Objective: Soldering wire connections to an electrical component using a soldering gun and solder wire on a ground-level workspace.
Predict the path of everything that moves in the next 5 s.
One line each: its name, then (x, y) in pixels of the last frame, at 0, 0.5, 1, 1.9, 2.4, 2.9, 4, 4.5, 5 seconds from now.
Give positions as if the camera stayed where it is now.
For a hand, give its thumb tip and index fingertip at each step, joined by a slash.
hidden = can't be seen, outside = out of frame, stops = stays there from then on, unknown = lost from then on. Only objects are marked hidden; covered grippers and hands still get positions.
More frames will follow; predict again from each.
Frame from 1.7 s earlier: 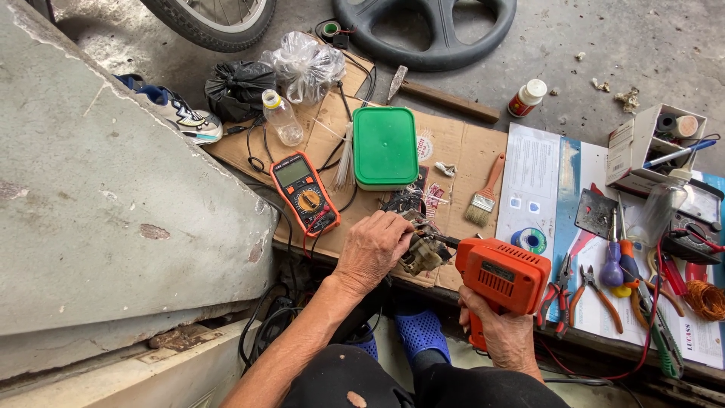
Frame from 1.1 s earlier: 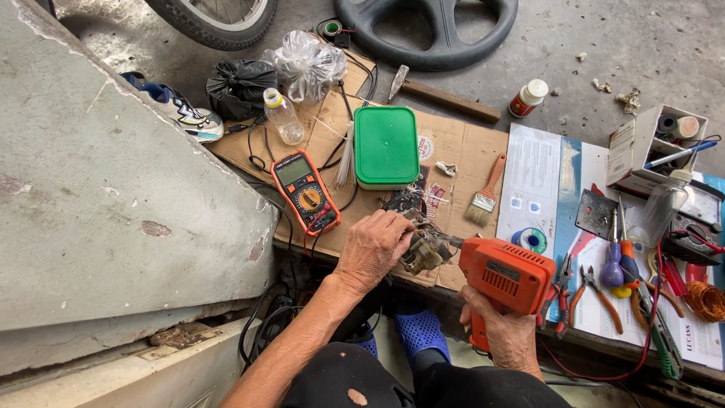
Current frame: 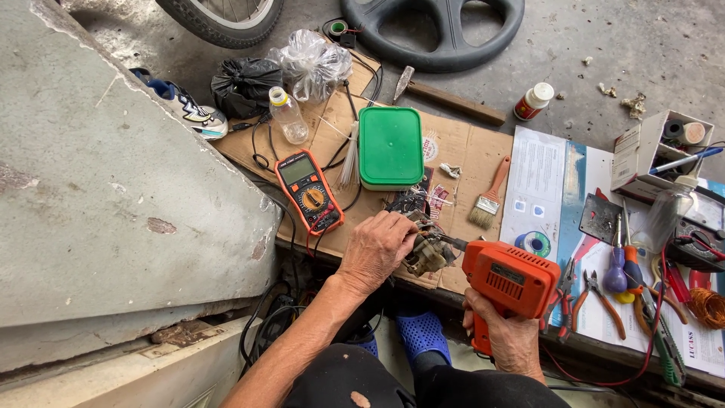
orange soldering gun: (507, 282) (507, 282) (507, 282) (544, 287) (597, 298) (658, 336) (716, 277) (686, 247) (684, 241)
left hand: (413, 232)/(410, 230) (412, 232)/(409, 230) (411, 233)/(410, 230) (411, 232)/(409, 229) (410, 233)/(409, 227) (375, 237)/(375, 228) (439, 304)/(440, 275) (410, 296)/(411, 268) (412, 299)/(413, 269)
right hand: (472, 293)/(470, 291) (471, 293)/(470, 292) (470, 292)/(468, 295) (501, 285)/(513, 271) (549, 288)/(557, 280) (605, 321)/(609, 320) (666, 275)/(669, 273) (644, 255)/(650, 258) (643, 252)/(647, 255)

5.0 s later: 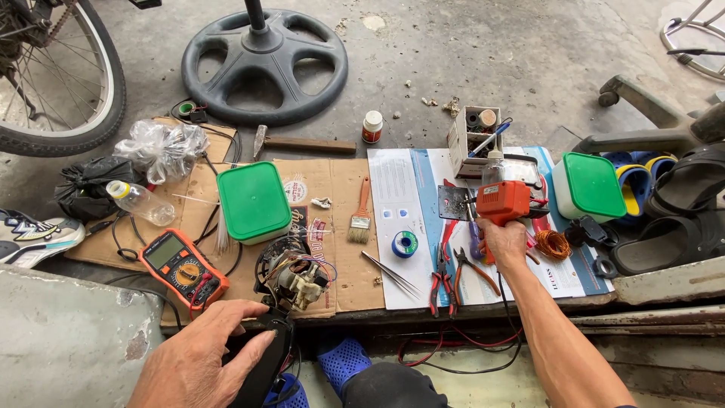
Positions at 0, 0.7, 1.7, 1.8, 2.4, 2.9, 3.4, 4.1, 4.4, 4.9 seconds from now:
orange soldering gun: (502, 203) (501, 203) (513, 209) (499, 218) (380, 272) (376, 275) (373, 274) (374, 274) (373, 274) (371, 279)
left hand: (267, 338)/(266, 309) (270, 340)/(267, 311) (269, 340)/(262, 313) (268, 330)/(261, 308) (298, 270)/(290, 257) (302, 269)/(291, 257) (290, 263)/(290, 262) (288, 260)/(291, 259) (288, 259)/(292, 258) (296, 268)/(291, 264)
right hand: (481, 221)/(486, 222) (481, 222)/(484, 224) (480, 220)/(488, 222) (467, 230)/(475, 224) (355, 292)/(356, 290) (350, 295)/(354, 286) (347, 294)/(352, 289) (349, 295)/(352, 293) (349, 297)/(354, 287) (348, 301)/(351, 297)

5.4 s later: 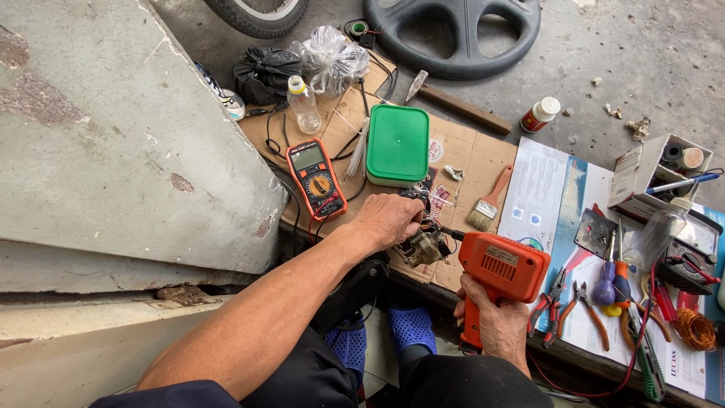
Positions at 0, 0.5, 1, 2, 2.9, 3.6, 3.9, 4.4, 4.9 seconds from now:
orange soldering gun: (500, 270) (501, 271) (502, 272) (499, 272) (503, 273) (514, 274) (533, 282) (559, 308) (579, 274)
right hand: (468, 279)/(470, 278) (469, 281)/(472, 276) (469, 281)/(472, 278) (467, 281)/(470, 277) (470, 282)/(474, 274) (476, 279)/(471, 280) (494, 283)/(485, 287) (534, 305)/(521, 308) (562, 266)/(542, 273)

